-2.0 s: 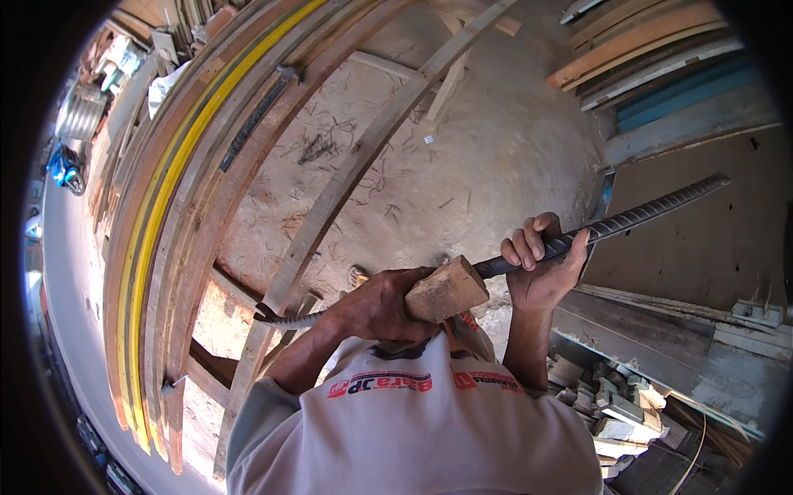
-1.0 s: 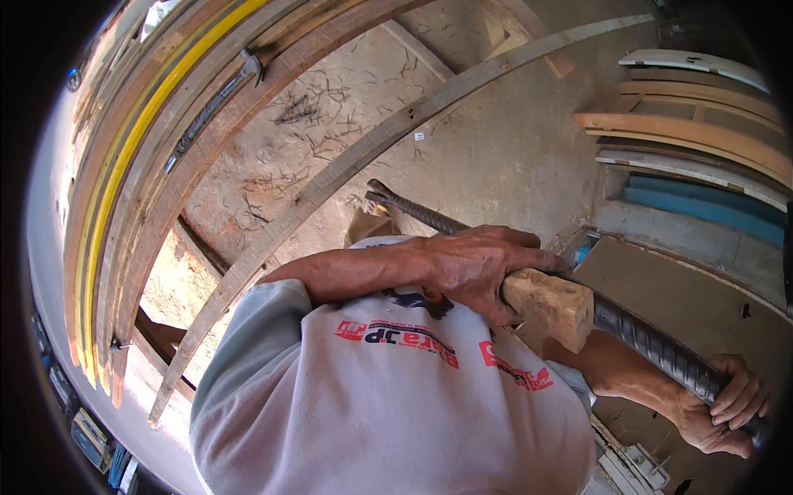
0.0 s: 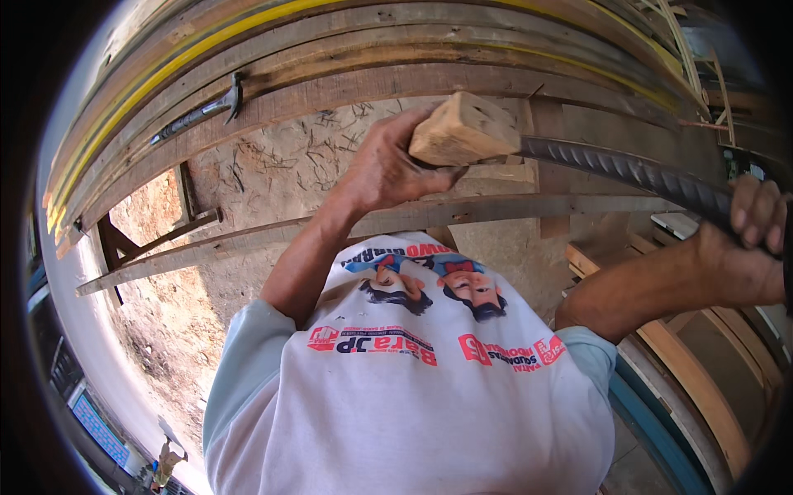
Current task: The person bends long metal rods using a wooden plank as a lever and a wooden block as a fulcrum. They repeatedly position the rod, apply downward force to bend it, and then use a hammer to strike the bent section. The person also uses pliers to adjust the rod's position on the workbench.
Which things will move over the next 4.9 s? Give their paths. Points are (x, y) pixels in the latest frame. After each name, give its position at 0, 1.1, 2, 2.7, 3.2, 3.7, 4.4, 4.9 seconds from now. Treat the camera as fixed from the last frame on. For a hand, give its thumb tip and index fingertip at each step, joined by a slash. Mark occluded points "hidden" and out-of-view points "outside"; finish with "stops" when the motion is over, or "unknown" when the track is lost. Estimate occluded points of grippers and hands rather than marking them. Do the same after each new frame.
ribbed steel crowbar: (535, 147) (485, 146) (473, 132) stops
short wooden block: (463, 130) (354, 114) (347, 77) stops
claw hammer: (198, 115) (198, 115) (198, 115) (200, 108) (205, 100) (235, 250) (303, 235) (300, 304)
long brown wooden plank: (415, 215) (415, 215) (415, 215) (415, 215) (415, 215) (415, 215) (415, 215) (243, 210)
left hand: (457, 175)/(457, 119) (361, 145)/(335, 98) (265, 211)/(230, 205) (228, 239)/(223, 225) (216, 303)/(211, 296) (248, 276)/(211, 255) (280, 293)/(301, 258) (190, 251)/(173, 221)

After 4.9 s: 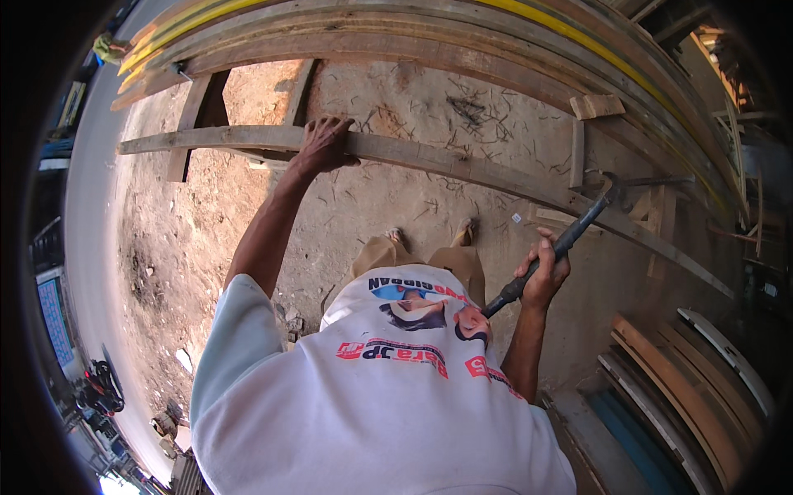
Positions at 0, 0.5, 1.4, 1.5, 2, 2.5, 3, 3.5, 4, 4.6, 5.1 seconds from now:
claw hammer: (558, 249) (511, 217) (500, 212) (499, 217) (491, 95) (477, 47) (498, 55) stops
long brown wooden plank: (428, 158) (429, 153) (425, 154) (413, 153) (423, 172) (433, 175) (493, 179) (507, 58) stops
left hand: (355, 164)/(354, 121) (359, 157)/(355, 131) (363, 160)/(359, 133) (366, 160)/(362, 131) (356, 168)/(353, 140) (344, 169)/(344, 142) (355, 168)/(350, 137) (354, 156)/(352, 108) (460, 239)/(459, 225) (458, 151)/(454, 143) (458, 114)/(463, 108)
right hand: (545, 240)/(544, 229) (481, 215)/(479, 223) (493, 212)/(494, 213) (493, 214)/(495, 219) (490, 107)/(502, 95) (526, 59)/(535, 51) (541, 275)/(544, 279) (479, 305)/(475, 310) (464, 285)/(465, 286) (472, 276)/(472, 278) (484, 254)/(478, 262)

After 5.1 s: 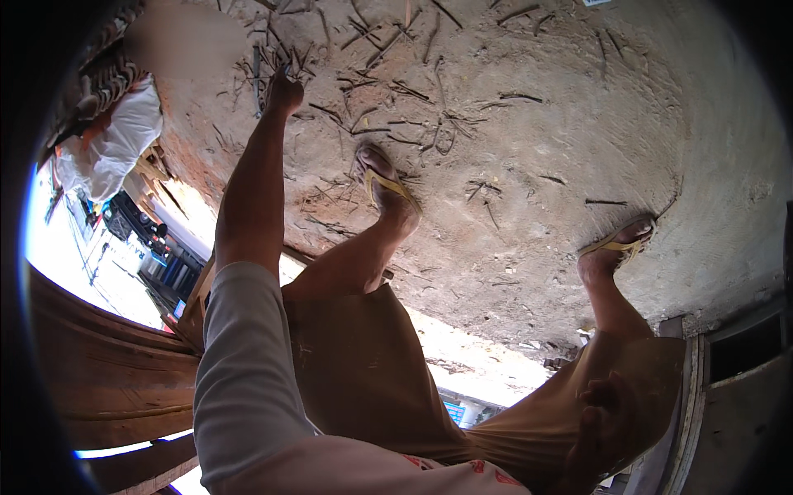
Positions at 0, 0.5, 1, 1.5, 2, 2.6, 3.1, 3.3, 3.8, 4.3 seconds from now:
black pincer pliers: (258, 77) (253, 86) (524, 254) hidden outside outside outside outside outside outside
long brown wooden plank: (136, 468) (136, 468) (136, 468) (136, 468) (136, 468) outside outside outside outside outside
left hand: (294, 80)/(283, 67) (237, 115)/(237, 114) (430, 267)/(434, 253) outside outside outside/(308, 481) outside/(313, 482) outside/(317, 486) outside/(318, 483) outside/(315, 484)
right hand: (594, 410)/(616, 374) (576, 433)/(604, 408) (627, 408)/(665, 383) unknown

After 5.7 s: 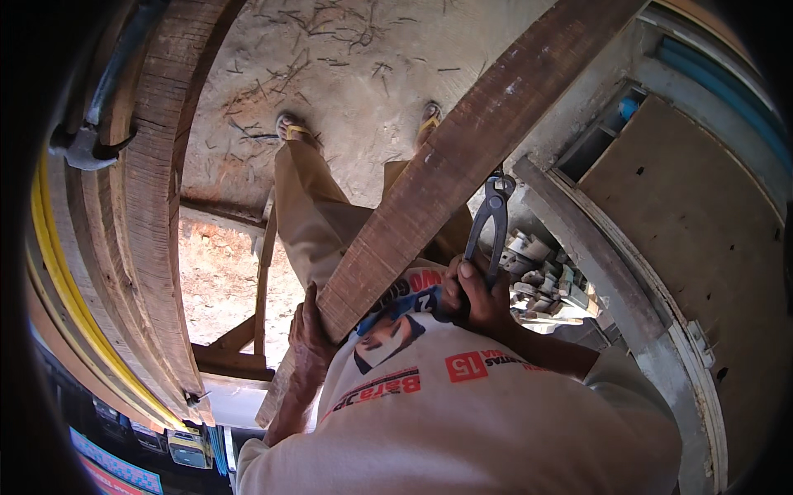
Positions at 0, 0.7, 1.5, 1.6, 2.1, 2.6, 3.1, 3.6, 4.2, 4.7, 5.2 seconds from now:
black pincer pliers: (487, 235) (486, 238) (524, 234) (526, 231) (512, 229) (481, 234) (514, 242) (509, 236) (464, 232) (531, 253) (493, 237)
long brown wooden plank: (428, 192) (413, 169) (422, 170) (421, 171) (417, 175) (427, 187) (431, 178) (424, 164) (414, 186) (425, 170) (421, 180)
left hand: (359, 328)/(307, 284) (354, 318)/(308, 286) (355, 313)/(310, 288) (355, 314)/(310, 288) (356, 315)/(307, 287) (348, 320)/(308, 285) (360, 316)/(315, 291) (356, 314)/(310, 289) (362, 330)/(318, 279) (358, 312)/(317, 285) (358, 313)/(318, 284)
right hand: (460, 264)/(451, 277) (481, 289)/(463, 249) (549, 274)/(512, 245) (554, 267)/(516, 241) (515, 251)/(507, 278) (457, 259)/(438, 276) (511, 265)/(483, 258) (507, 254)/(494, 280) (444, 251)/(422, 259) (530, 257)/(496, 259) (486, 258)/(470, 248)

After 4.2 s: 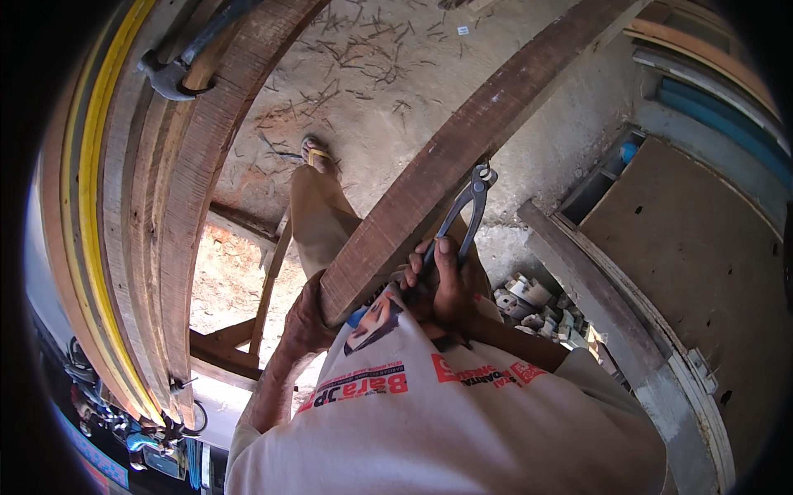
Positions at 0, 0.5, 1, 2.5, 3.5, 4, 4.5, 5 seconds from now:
black pincer pliers: (461, 225) (521, 245) (487, 236) (445, 183) (551, 92) (610, 47) (613, 17) (607, 19)
long brown wooden plank: (421, 188) (431, 177) (427, 185) (449, 103) (456, 66) (400, 172) (458, 100) (482, 123)
left hand: (359, 324)/(325, 269) (357, 310)/(323, 274) (357, 310)/(324, 274) (332, 309)/(303, 247) (334, 275)/(306, 261) (381, 242)/(314, 209) (466, 151)/(430, 115) (467, 157)/(452, 128)
right hand: (442, 240)/(422, 249) (519, 246)/(489, 250) (480, 252)/(466, 247) (450, 213)/(428, 171) (555, 124)/(544, 117) (593, 48)/(592, 65) outside/(592, 7) (615, 3)/(600, 5)

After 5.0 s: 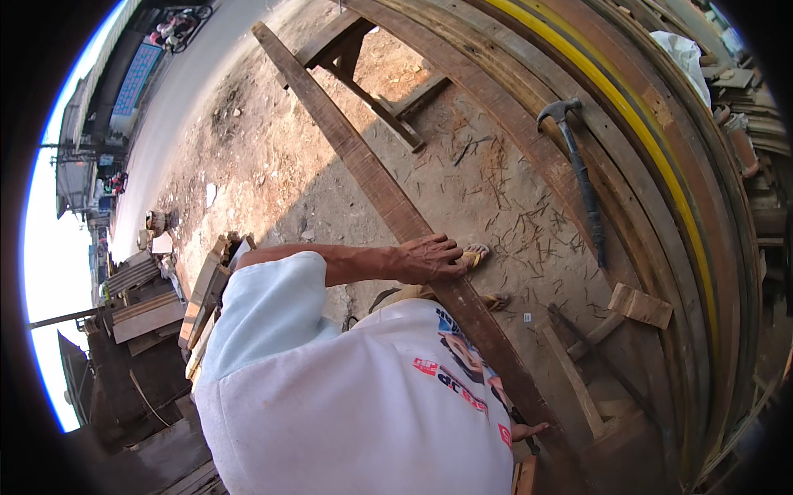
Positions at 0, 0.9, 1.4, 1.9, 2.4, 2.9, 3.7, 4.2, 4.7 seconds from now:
claw hammer: (584, 181) (584, 181) (584, 181) (584, 181) (584, 181) (584, 181) (578, 172) (559, 165) (577, 158)
black pincer pliers: (537, 417) (536, 403) (526, 400) (520, 400) (502, 385) (604, 290) (637, 254) stops
long brown wooden plank: (456, 297) (524, 347) (536, 371) (529, 365) (498, 303) (513, 314) (497, 290) stops
left hand: (439, 273)/(462, 266) (462, 279)/(502, 254) (474, 325)/(498, 298) (463, 309)/(485, 283) (474, 257)/(465, 238) (480, 260)/(483, 234) (480, 259)/(489, 236) (491, 267)/(495, 241) (598, 219)/(609, 245)
right hand: (550, 423)/(546, 416) (547, 391)/(544, 379) (535, 391)/(533, 379) (530, 384)/(526, 376) (502, 373)/(493, 365) (569, 290)/(591, 294) (580, 210)/(590, 209) (568, 222)/(582, 220) (583, 230)/(601, 225)

